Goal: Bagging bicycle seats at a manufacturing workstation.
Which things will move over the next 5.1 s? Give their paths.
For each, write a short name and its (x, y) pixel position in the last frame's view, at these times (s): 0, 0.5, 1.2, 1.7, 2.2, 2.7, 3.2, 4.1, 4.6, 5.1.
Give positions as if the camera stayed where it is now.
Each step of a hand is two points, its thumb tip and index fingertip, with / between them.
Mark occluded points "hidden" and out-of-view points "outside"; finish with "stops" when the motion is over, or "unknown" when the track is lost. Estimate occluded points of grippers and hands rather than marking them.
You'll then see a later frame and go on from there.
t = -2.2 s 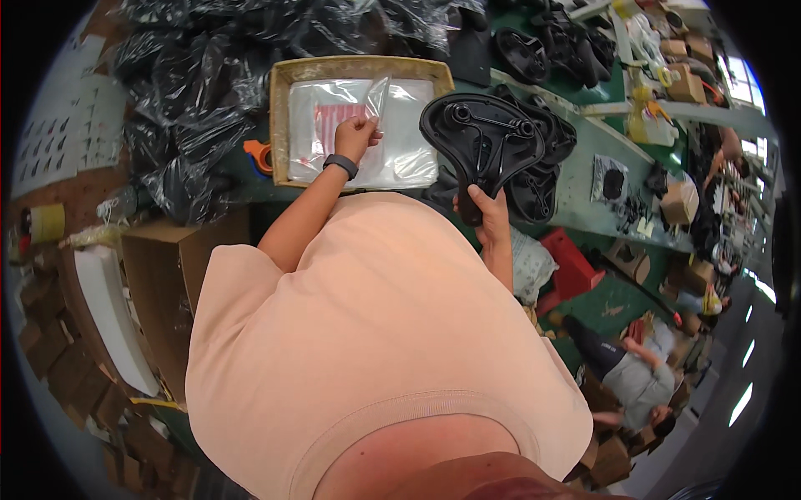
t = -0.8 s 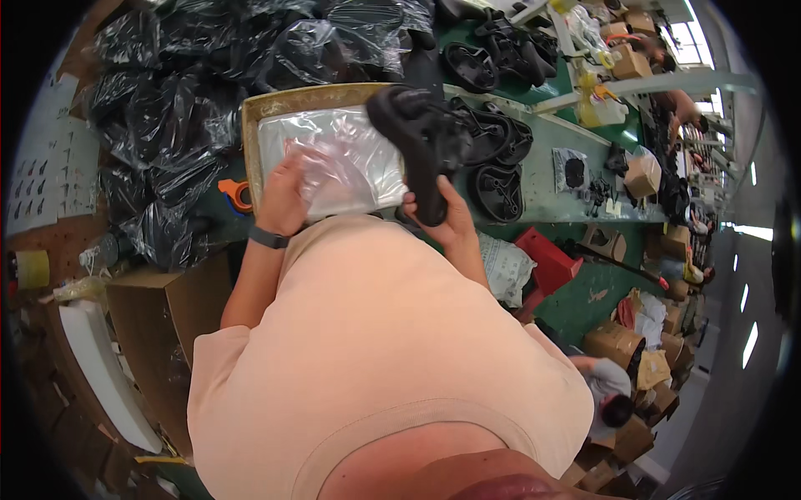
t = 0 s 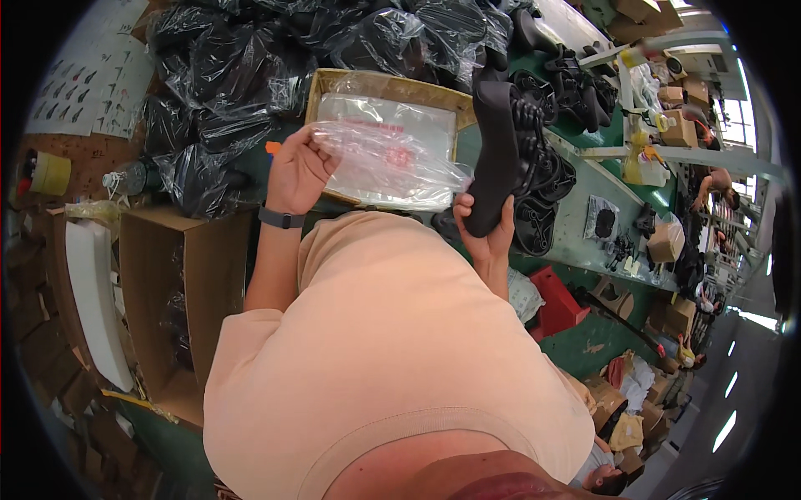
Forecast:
black bicycle seat: (503, 144) (414, 120) (361, 49) (278, 32) (311, 27) (311, 27) hidden hidden hidden hidden
clear plastic bag with red print: (390, 162) (426, 108) (382, 55) (280, 30) (311, 27) (311, 27) hidden hidden hidden hidden
black bicycle seat: (534, 227) (534, 227) (534, 227) (534, 227) (529, 222) (537, 240) (566, 236) (440, 127) (400, 150) (433, 66)
clear plastic bag with red print: hidden hidden hidden (378, 145) (389, 150) (372, 151) (372, 148) (361, 150) (372, 121) (452, 75)
left hand: (307, 126)/(320, 126) (502, 166)/(504, 163) (374, 88)/(363, 68) (286, 74)/(286, 78) (425, 157)/(418, 152) (427, 170)/(416, 167) (432, 169)/(424, 171) (297, 141)/(306, 142) (437, 136)/(440, 133) (415, 155)/(420, 143)
right hand: (511, 197)/(481, 177) (433, 187)/(457, 161) (391, 212)/(401, 151) (485, 233)/(502, 215) (564, 213)/(548, 217) (520, 259)/(536, 260) (567, 270)/(548, 253) (462, 164)/(430, 156) (405, 218)/(436, 167) (440, 95)/(454, 93)

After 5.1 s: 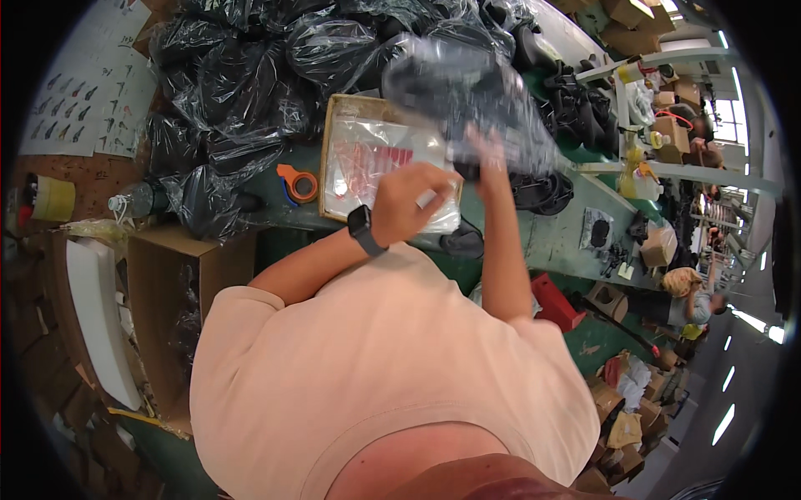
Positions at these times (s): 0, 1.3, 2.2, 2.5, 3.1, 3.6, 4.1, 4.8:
black bicycle seat: (532, 191) (509, 184) (562, 185) (562, 185) (562, 185) (504, 198) (492, 198) (481, 198)
left hand: (448, 196)/(454, 186) (352, 182)/(350, 180) (375, 166)/(382, 174) (398, 187)/(394, 193) (405, 188)/(391, 155) (416, 199)/(414, 186) (425, 199)/(419, 191) (436, 203)/(429, 207)
right hand: (463, 128)/(472, 122) (513, 171)/(524, 163) (656, 198)/(661, 178) (709, 270)/(719, 251) (727, 263)/(722, 266) (521, 221)/(526, 212) (514, 193)/(524, 200) (496, 186)/(496, 186)

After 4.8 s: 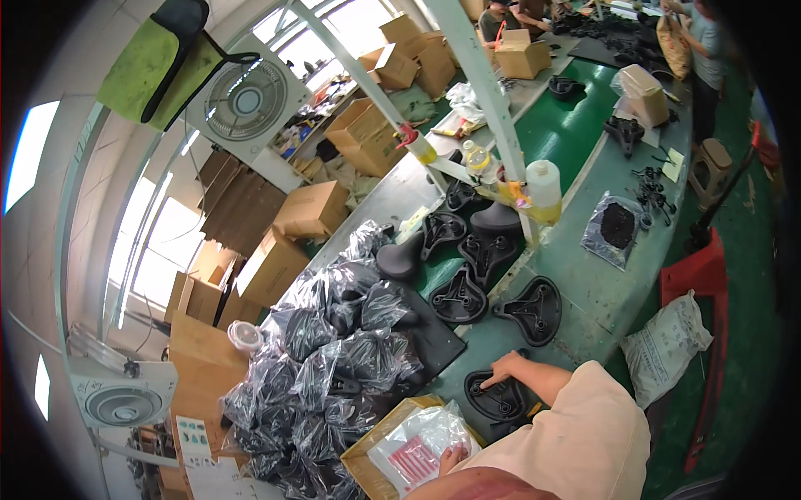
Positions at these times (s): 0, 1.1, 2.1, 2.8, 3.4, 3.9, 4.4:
black bicycle seat: (498, 392) (496, 412) (484, 429) (470, 420) (484, 407) (510, 399) (547, 409)
clear plastic bag with red print: (423, 450) (422, 450) (424, 462) (424, 466) (444, 449) (443, 455) (366, 431)
left hand: (462, 444)/(463, 448) (438, 433)/(438, 433) (450, 443)/(455, 445) (476, 442)/(479, 444) (481, 449)/(478, 436) (448, 440)/(451, 445) (329, 433)/(340, 429)
right hand: (483, 388)/(498, 371) (495, 415)/(505, 414) (506, 461)/(487, 458) (492, 450)/(485, 442) (501, 441)/(490, 439) (525, 440)/(508, 439) (560, 459)/(528, 424)

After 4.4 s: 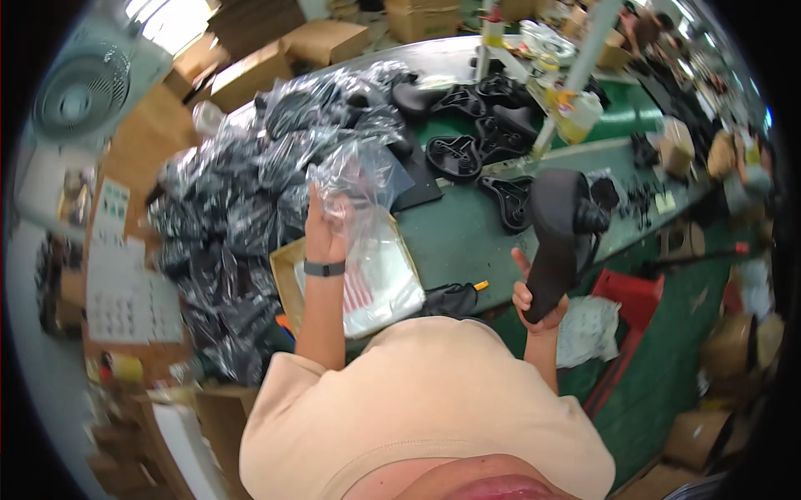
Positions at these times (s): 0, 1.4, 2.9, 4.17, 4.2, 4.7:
black bicycle seat: (559, 237) (564, 235) (451, 249) (263, 116) (266, 122) (266, 122)
clear plastic bag with red print: (357, 200) (436, 234) (433, 234) (262, 118) (265, 124) (265, 124)
black bicycle seat: (453, 156) (453, 156) (453, 156) (453, 156) (447, 161) (453, 173)
left hand: (312, 188)/(328, 187) (370, 220)/(374, 224) (447, 212)/(447, 213) (242, 170)/(248, 175) (241, 176)/(245, 181) (382, 250)/(381, 253)
right hand: (560, 294)/(535, 248) (554, 290)/(539, 266) (468, 292)/(474, 248) (467, 179)/(472, 168) (466, 171)/(473, 163) (480, 163)/(462, 175)

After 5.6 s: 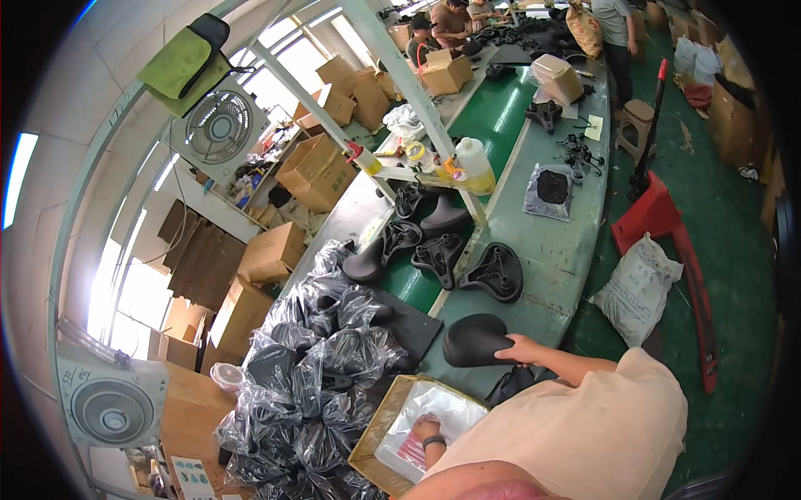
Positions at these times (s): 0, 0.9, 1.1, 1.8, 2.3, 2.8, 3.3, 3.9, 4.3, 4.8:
black bicycle seat: (478, 340) (430, 356) (427, 370) (421, 370) (457, 367) (381, 390) (265, 445) (271, 441) stops
clear plastic bag with red print: (428, 427) (424, 425) (434, 427) (392, 400) (431, 386) (382, 384) (264, 444) (271, 441) stops
black bicycle seat: (496, 271) (496, 271) (496, 271) (496, 271) (496, 271) (496, 271) (496, 271) (500, 272) (501, 288) (532, 297)
left hand: (421, 410)/(427, 409) (385, 441)/(384, 437) (392, 424)/(400, 417) (379, 396)/(386, 394) (499, 367)/(498, 363) (428, 399)/(417, 384) (301, 439)/(275, 440) (404, 398)/(394, 396) (452, 392)/(445, 397) (457, 398)/(453, 402)
right hand: (496, 355)/(504, 341) (472, 383)/(450, 385) (474, 393)/(453, 375) (466, 407)/(450, 357) (491, 365)/(476, 352) (453, 396)/(438, 381) (499, 311)/(496, 284) (485, 289)/(480, 260) (495, 300)/(480, 292) (553, 302)/(564, 297)

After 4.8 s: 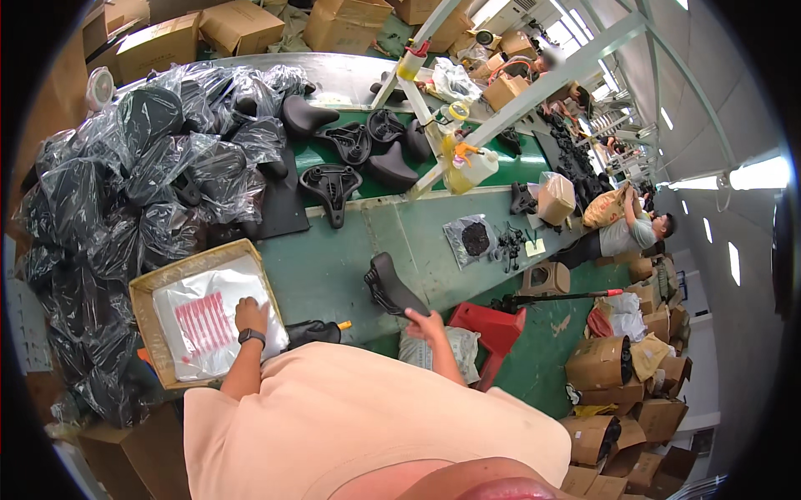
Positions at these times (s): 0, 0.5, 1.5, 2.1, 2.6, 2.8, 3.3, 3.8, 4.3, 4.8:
black bicycle seat: (394, 287) (353, 294) (310, 306) (305, 336) (333, 291) (236, 269) (113, 181) (118, 173) (110, 186) hidden
clear plastic bag with red print: (219, 319) (220, 316) (246, 348) (286, 319) (342, 295) (238, 272) (111, 187) (116, 176) (108, 189) hidden
black bicycle seat: (330, 187) (330, 187) (330, 187) (330, 187) (330, 187) (330, 187) (330, 187) (330, 187) (329, 186) (361, 292)
clear plastic bag with red print: hidden hidden hidden (209, 324) (209, 324) (209, 324) (209, 324) (209, 324) (223, 306) (218, 320)
left hand: (263, 304)/(257, 305) (260, 302)/(256, 302) (254, 343)/(260, 342) (310, 310)/(308, 305) (301, 331)/(283, 306) (294, 307)/(292, 291) (114, 227)/(151, 206) (121, 220)/(123, 230) (197, 284)/(193, 281) (259, 306)/(254, 308)
right hand: (408, 309)/(415, 312) (355, 325)/(379, 299) (336, 332)/(311, 337) (313, 363)/(321, 312) (328, 331)/(356, 291) (305, 349)/(296, 309) (332, 337)/(328, 313) (347, 311)/(350, 291) (322, 213)/(348, 205) (375, 314)/(392, 290)

